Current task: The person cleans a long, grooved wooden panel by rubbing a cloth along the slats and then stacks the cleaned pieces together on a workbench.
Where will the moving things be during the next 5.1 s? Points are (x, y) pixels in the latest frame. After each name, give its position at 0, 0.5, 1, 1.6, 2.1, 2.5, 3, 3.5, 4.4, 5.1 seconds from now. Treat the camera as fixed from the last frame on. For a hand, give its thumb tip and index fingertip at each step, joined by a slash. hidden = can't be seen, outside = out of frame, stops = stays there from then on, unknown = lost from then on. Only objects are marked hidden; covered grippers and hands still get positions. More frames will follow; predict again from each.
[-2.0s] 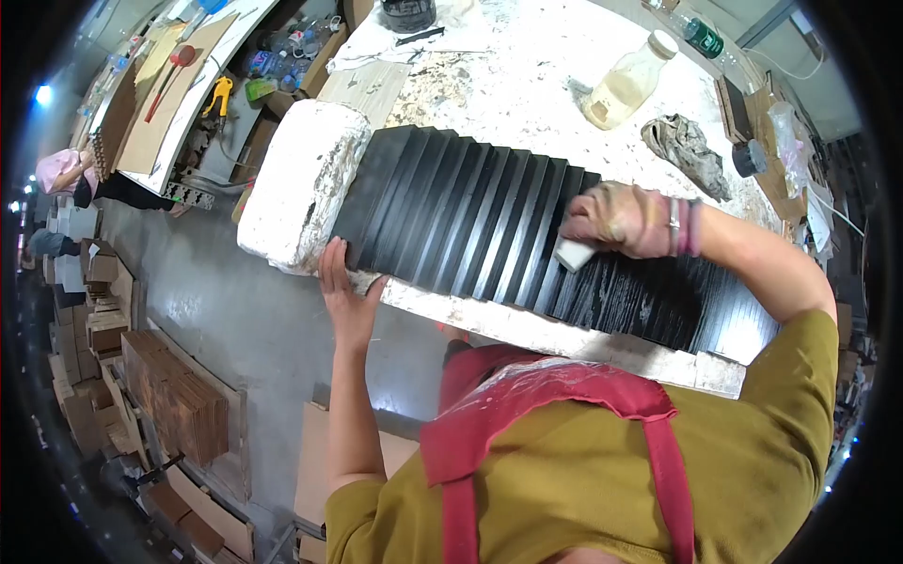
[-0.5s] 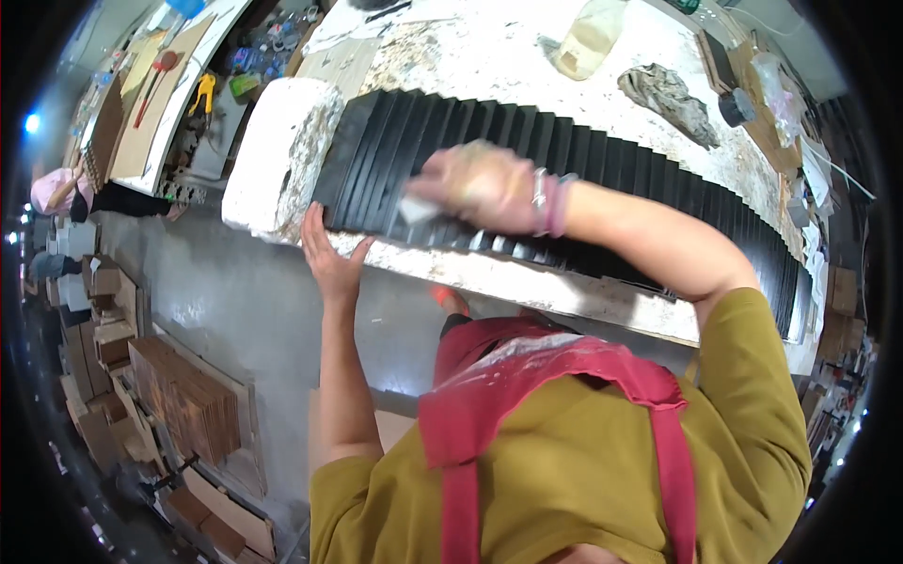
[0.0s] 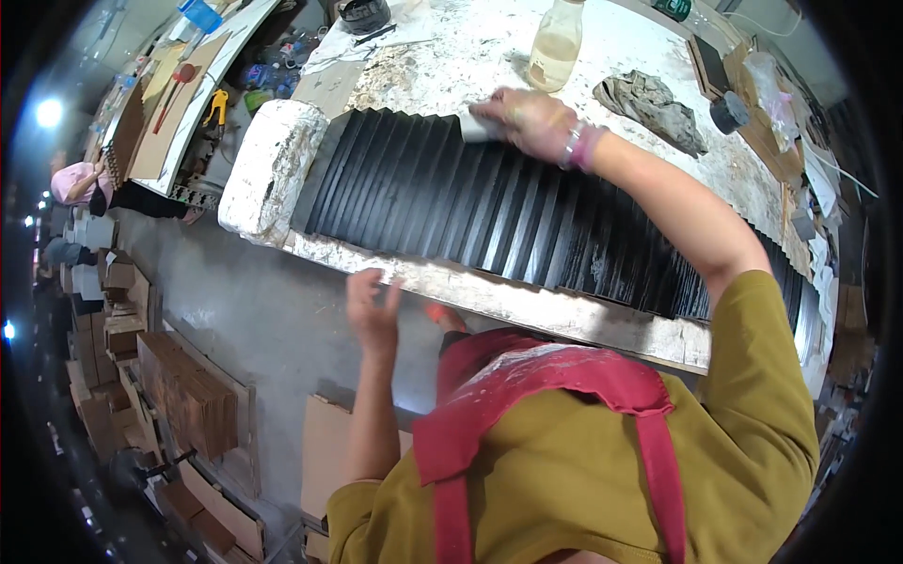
white sanding sponge block: (477, 127) (531, 245) (546, 219) (470, 170) (494, 272) (519, 290) (507, 245) (585, 245) (586, 153) (591, 152)
left hand: (391, 282)/(371, 270) (443, 282)/(428, 272) (445, 284)/(436, 272) (435, 274)/(433, 267) (436, 278)/(432, 272) (460, 287)/(457, 278) (472, 286)/(472, 278) (477, 294)/(479, 288) (519, 300)/(522, 291) (516, 289)/(518, 285)
right hand: (504, 132)/(473, 116) (555, 223)/(520, 212) (565, 198)/(529, 180) (496, 193)/(468, 172) (517, 238)/(490, 235) (541, 252)/(512, 242) (532, 257)/(509, 240) (605, 214)/(576, 201) (598, 169)/(580, 153) (604, 168)/(587, 153)

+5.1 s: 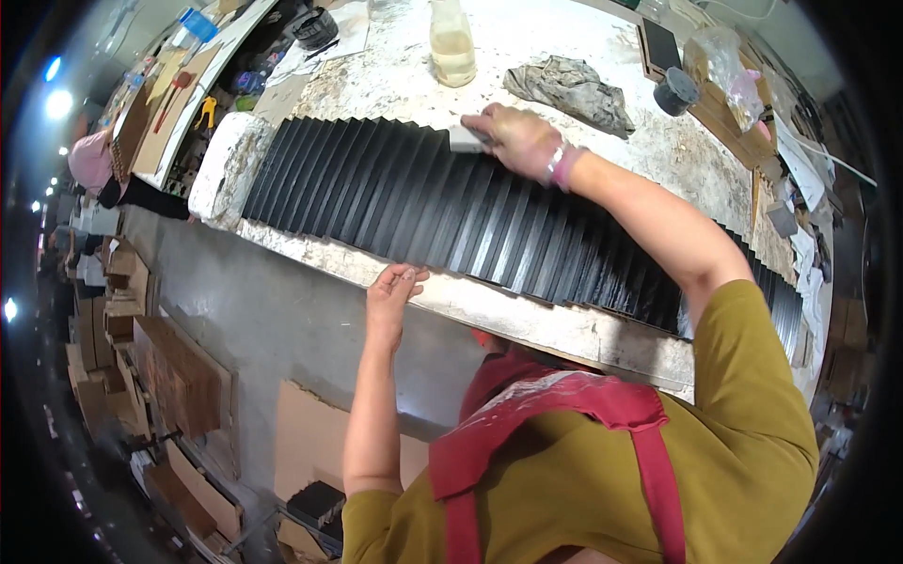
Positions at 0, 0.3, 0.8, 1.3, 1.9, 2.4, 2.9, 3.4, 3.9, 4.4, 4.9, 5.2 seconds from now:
white sanding sponge block: (467, 138) (464, 199) (445, 174) (504, 247) (525, 148) (514, 278) (534, 203) (570, 168) (552, 290) (575, 210) (595, 233) (604, 180)
left hand: (409, 273)/(413, 269) (410, 276)/(418, 271) (412, 273)/(420, 271) (421, 277)/(429, 275) (459, 288)/(471, 288) (468, 288)/(480, 291) (472, 291)/(482, 291) (475, 290)/(486, 291) (485, 302)/(496, 303) (508, 299)/(519, 300) stops
right hand: (483, 153)/(464, 139) (490, 204)/(465, 182) (464, 193)/(440, 175) (531, 233)/(506, 220) (537, 169)/(521, 149) (544, 263)/(517, 249) (559, 205)/(543, 187) (584, 186)/(566, 161) (577, 261)/(558, 248) (588, 240)/(576, 221) (612, 240)/(599, 223) (613, 193)/(604, 175)

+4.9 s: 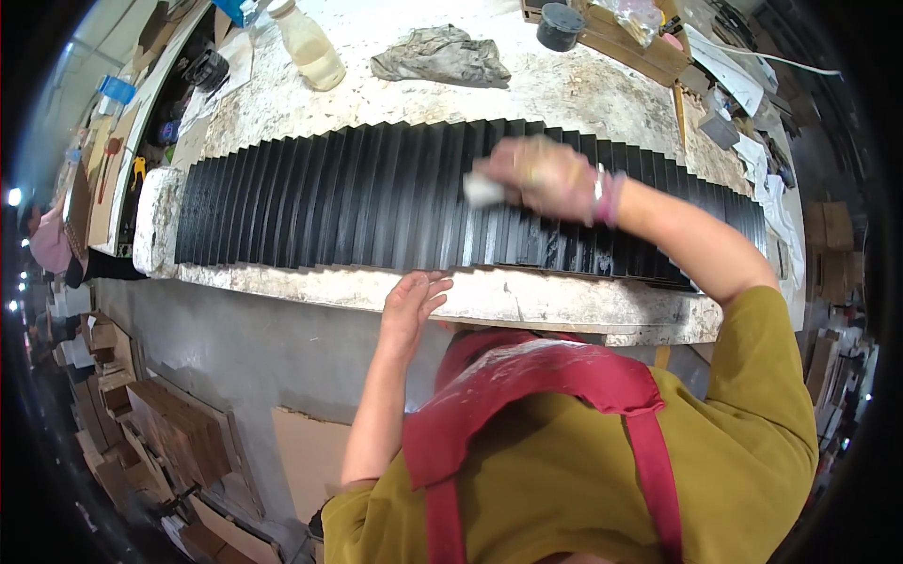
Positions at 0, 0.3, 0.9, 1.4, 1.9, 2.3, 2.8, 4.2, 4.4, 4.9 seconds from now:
white sanding sponge block: (484, 189) (483, 132) (511, 194) (518, 139) (527, 279) (547, 196) (570, 129) (612, 304) (603, 136) (594, 215)
left hand: (423, 276)/(436, 276) (422, 275)/(435, 273) (435, 281)/(443, 277) (447, 284)/(450, 268) (452, 288)/(460, 270) (478, 280)/(485, 269) (504, 283)/(509, 272) (508, 279)/(516, 273) (535, 281)/(544, 278) (550, 279)/(559, 277)
right hand: (506, 192)/(485, 178) (497, 143)/(482, 128) (535, 177)/(513, 163) (536, 150)/(519, 129) (549, 251)/(524, 234) (564, 193)/(546, 172) (576, 153)/(563, 129) (625, 263)/(605, 260) (615, 155)/(600, 132) (617, 217)/(601, 199)

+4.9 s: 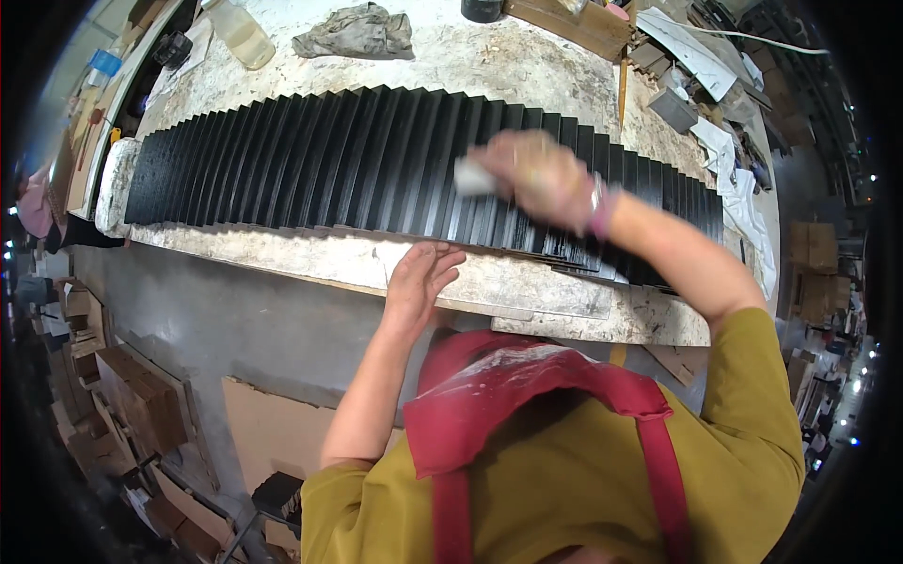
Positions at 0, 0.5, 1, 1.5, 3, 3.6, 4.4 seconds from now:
white sanding sponge block: (474, 176) (517, 215) (520, 253) (552, 138) (571, 264) (601, 192) (596, 276)
left hand: (432, 247)/(445, 247) (445, 252)/(458, 248) (453, 257)/(463, 249) (478, 258)/(482, 248) (511, 266)/(516, 259) (543, 272)/(548, 271) (538, 270)/(546, 266)
right hand: (507, 182)/(480, 158) (545, 214)/(524, 187) (537, 229)/(522, 215) (569, 149)/(557, 132) (587, 232)/(579, 226) (615, 200)/(608, 185) (605, 270)/(594, 258)

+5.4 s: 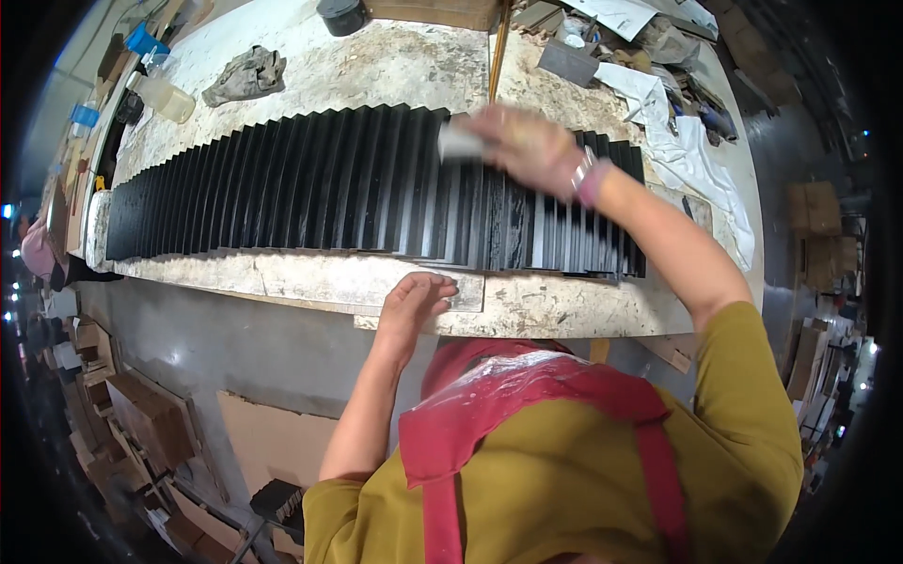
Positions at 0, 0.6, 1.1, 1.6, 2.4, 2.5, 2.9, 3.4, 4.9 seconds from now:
white sanding sponge block: (460, 142) (481, 285) (514, 137) (554, 134) (546, 199) (562, 154) (568, 134) (559, 252) (603, 128)
left hand: (427, 276)/(438, 274) (434, 278)/(446, 276) (464, 279)/(477, 276) (469, 276)/(480, 275) (506, 276)/(512, 273) (506, 275)/(512, 272) (511, 277)/(518, 273) (511, 280)/(517, 274) (541, 275)/(549, 276)
right hand: (487, 174)/(463, 151) (494, 258)/(472, 245) (529, 157)/(511, 124) (563, 155)/(550, 125) (571, 202)/(555, 184) (575, 176)/(560, 156) (578, 155)/(564, 135) (583, 247)/(566, 232) (612, 145)/(598, 124)

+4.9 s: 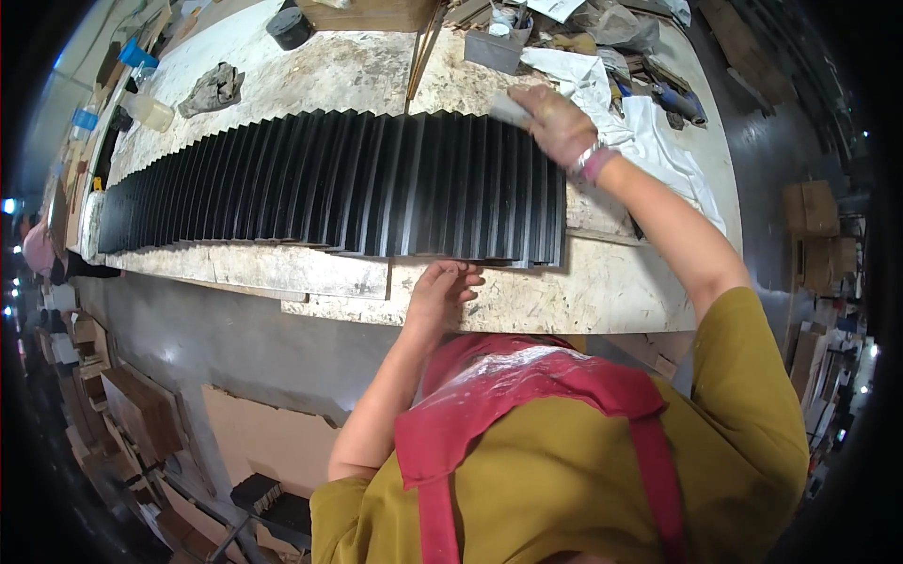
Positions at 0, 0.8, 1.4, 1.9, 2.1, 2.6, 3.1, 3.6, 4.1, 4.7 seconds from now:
white sanding sponge block: (509, 111) (522, 124) (520, 236) (526, 172) (533, 279) (550, 159) (552, 188) (537, 105) (551, 173) (367, 265)
left hand: (451, 268)/(460, 268) (462, 272)/(471, 270) (483, 277)/(491, 276) (486, 275)/(497, 273) (483, 276)/(495, 274) (481, 275)/(494, 275) (485, 274)/(496, 274) (486, 276)/(498, 278) (477, 292)/(489, 288) (364, 361)/(374, 359)
right hand: (521, 129)/(504, 109) (526, 154)/(512, 124) (539, 212)/(509, 194) (545, 191)/(520, 166) (552, 265)/(522, 243) (567, 180)/(551, 145) (570, 222)/(550, 187) (547, 127)/(532, 97) (570, 205)/(561, 158) (394, 274)/(355, 237)

